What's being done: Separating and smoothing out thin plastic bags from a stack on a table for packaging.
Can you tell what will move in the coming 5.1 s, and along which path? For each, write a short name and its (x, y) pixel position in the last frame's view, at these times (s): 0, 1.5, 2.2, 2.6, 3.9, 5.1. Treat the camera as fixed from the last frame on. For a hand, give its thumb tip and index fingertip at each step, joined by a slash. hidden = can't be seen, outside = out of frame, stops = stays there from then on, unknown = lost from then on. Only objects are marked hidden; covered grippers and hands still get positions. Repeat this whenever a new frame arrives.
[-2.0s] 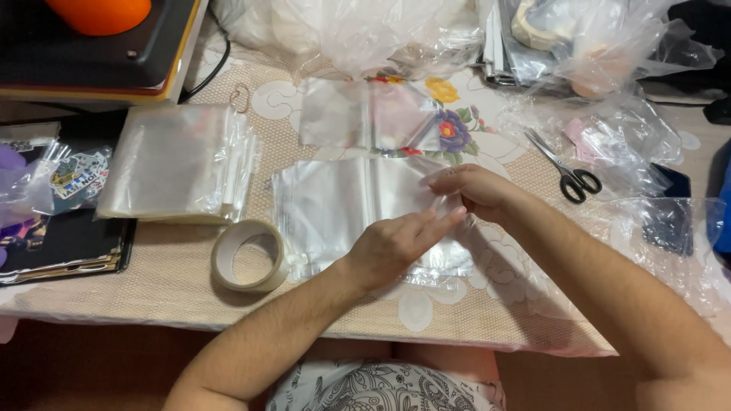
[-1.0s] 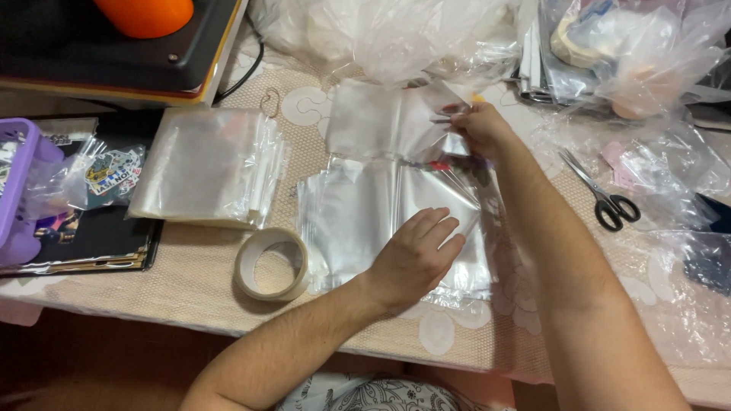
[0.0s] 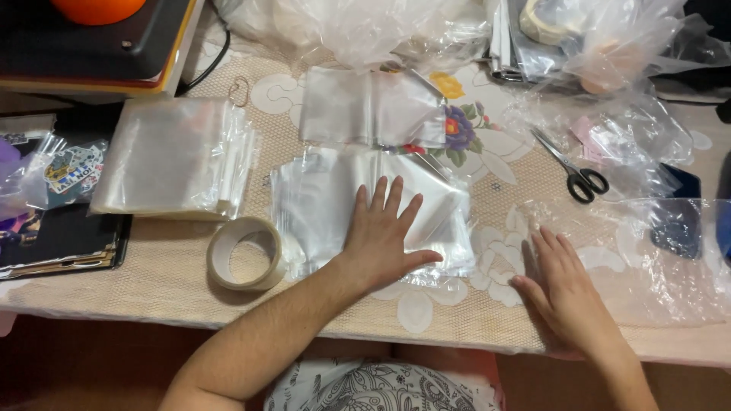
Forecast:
clear plastic bag: (356, 199) (376, 203) (380, 200) (379, 199) (376, 203) (372, 201)
left hand: (442, 258)/(421, 195) (432, 253)/(432, 228) (420, 227)/(427, 221) (415, 220)/(410, 214) (432, 240)/(431, 224) (410, 218)/(428, 214)
right hand: (513, 281)/(531, 233) (441, 236)/(439, 223) (452, 208)/(452, 196) (443, 234)/(436, 219) (449, 227)/(444, 222) (441, 226)/(438, 218)

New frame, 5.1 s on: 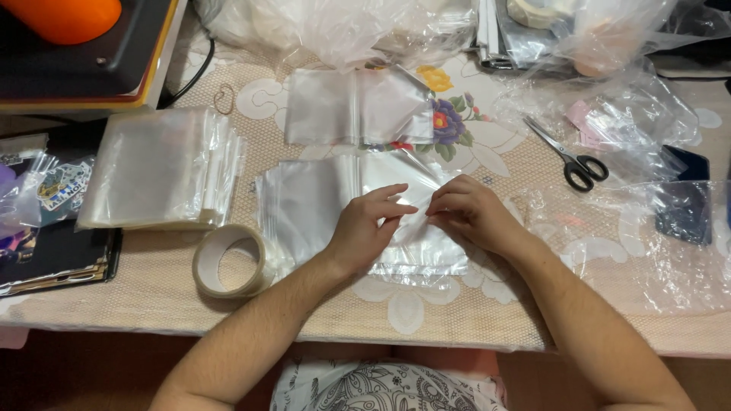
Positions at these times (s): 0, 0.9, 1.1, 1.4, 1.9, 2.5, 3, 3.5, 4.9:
left hand: (398, 214)/(416, 209) (413, 229)/(414, 219) (415, 234)/(416, 217) (416, 226)/(415, 216) (411, 223)/(417, 209) (396, 207)/(404, 180) (391, 210)/(414, 208) (408, 225)/(417, 205) (397, 220)/(411, 207)
right hand: (431, 220)/(428, 213) (426, 237)/(430, 221) (426, 228)/(429, 220) (435, 212)/(434, 211) (440, 203)/(426, 192) (427, 233)/(424, 221) (430, 207)/(422, 206) (433, 201)/(424, 198) (427, 204)/(421, 192)

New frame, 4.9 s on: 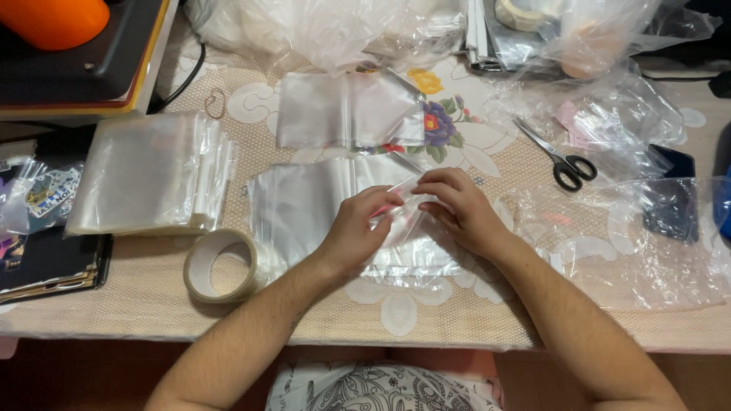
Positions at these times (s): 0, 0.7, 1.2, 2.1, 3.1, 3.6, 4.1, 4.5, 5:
left hand: (390, 220)/(403, 207) (372, 210)/(402, 208) (376, 194)/(376, 165) (390, 209)/(382, 161) (372, 203)/(397, 201) (405, 222)/(409, 201) (366, 199)/(370, 195) (377, 204)/(400, 196) (396, 225)/(409, 195)
right hand: (419, 204)/(413, 192) (421, 208)/(416, 202) (423, 214)/(415, 201) (428, 206)/(419, 186) (429, 203)/(424, 197) (426, 197)/(418, 194) (425, 236)/(420, 211) (422, 205)/(416, 199) (424, 199)/(416, 195)

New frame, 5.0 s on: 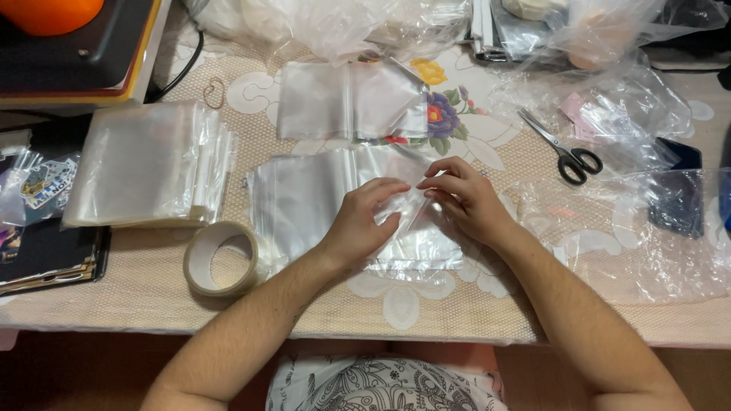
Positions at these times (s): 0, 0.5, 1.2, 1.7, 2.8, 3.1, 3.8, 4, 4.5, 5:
clear plastic bag: (347, 192) (343, 192) (347, 192) (345, 192) (349, 189) (347, 189) (353, 189) (348, 161) (363, 103) (367, 79)
left hand: (397, 218)/(411, 188) (382, 203)/(403, 211) (398, 209)/(408, 187) (373, 203)/(406, 203) (381, 199)/(395, 155) (376, 196)/(378, 148) (391, 206)/(410, 189) (398, 203)/(412, 173) (401, 207)/(403, 175) (345, 108)/outside
right hand: (427, 191)/(418, 187) (422, 223)/(419, 206) (425, 191)/(417, 175) (422, 208)/(422, 202) (613, 121)/(602, 120) (628, 100)/(600, 131) (410, 155)/(410, 159) (410, 127)/(406, 123) (404, 81)/(398, 78) (395, 25)/(379, 30)

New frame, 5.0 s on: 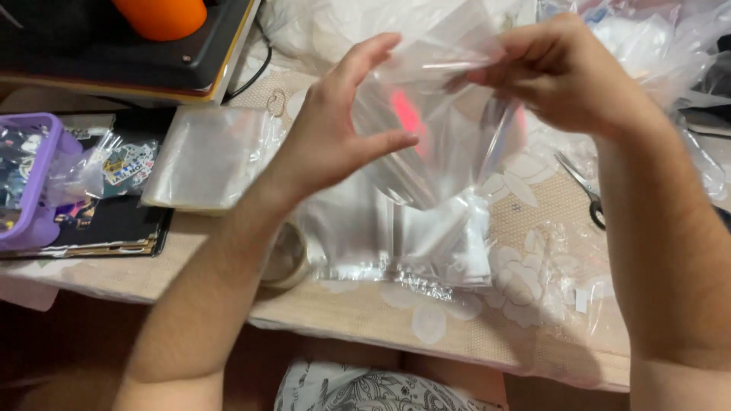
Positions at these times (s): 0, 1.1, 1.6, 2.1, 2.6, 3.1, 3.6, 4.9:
clear plastic bag: (440, 120) (394, 134) (397, 129) (398, 128) (398, 127) (409, 129) stops
left hand: (419, 142)/(397, 40) (349, 118)/(343, 107) (341, 100)/(348, 98) (345, 101)/(347, 86) (356, 107)/(347, 89) (389, 201)/(383, 172) (442, 198)/(425, 174) (445, 197)/(430, 175)
right hand: (472, 79)/(457, 81) (450, 130)/(451, 131) (445, 113)/(458, 107) (456, 125)/(469, 104) (454, 120)/(455, 109) (515, 210)/(516, 172) (529, 347)/(559, 306) (412, 295)/(410, 258)

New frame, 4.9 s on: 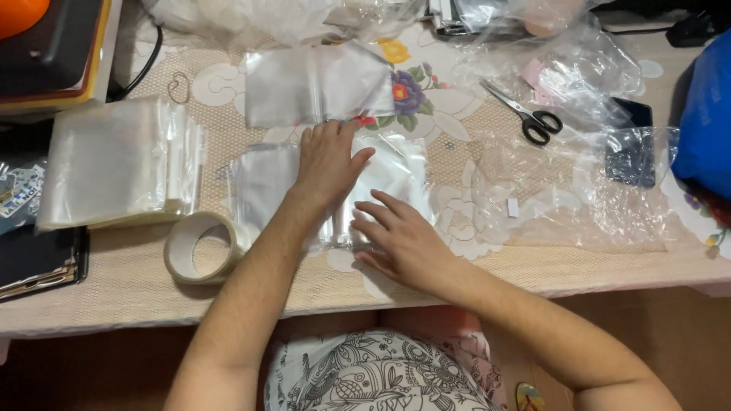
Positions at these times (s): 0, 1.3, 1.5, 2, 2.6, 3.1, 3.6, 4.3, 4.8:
clear plastic bag: (340, 196) (340, 196) (323, 187) (321, 186) (330, 184) (332, 186) (323, 180) stops
left hand: (373, 150)/(355, 130) (386, 250)/(370, 195) (386, 249)/(370, 194) (363, 209)/(360, 220) (360, 216)/(365, 190) (369, 219)/(366, 200) (398, 199)/(391, 183) (398, 215)/(391, 199) (393, 194)/(391, 193)
right hand: (356, 255)/(345, 219) (439, 171)/(445, 165) (418, 170)/(417, 172) (387, 150)/(384, 154) (387, 196)/(370, 149) (385, 208)/(393, 201) (413, 181)/(394, 182) (399, 197)/(402, 191) (397, 177)/(394, 180)

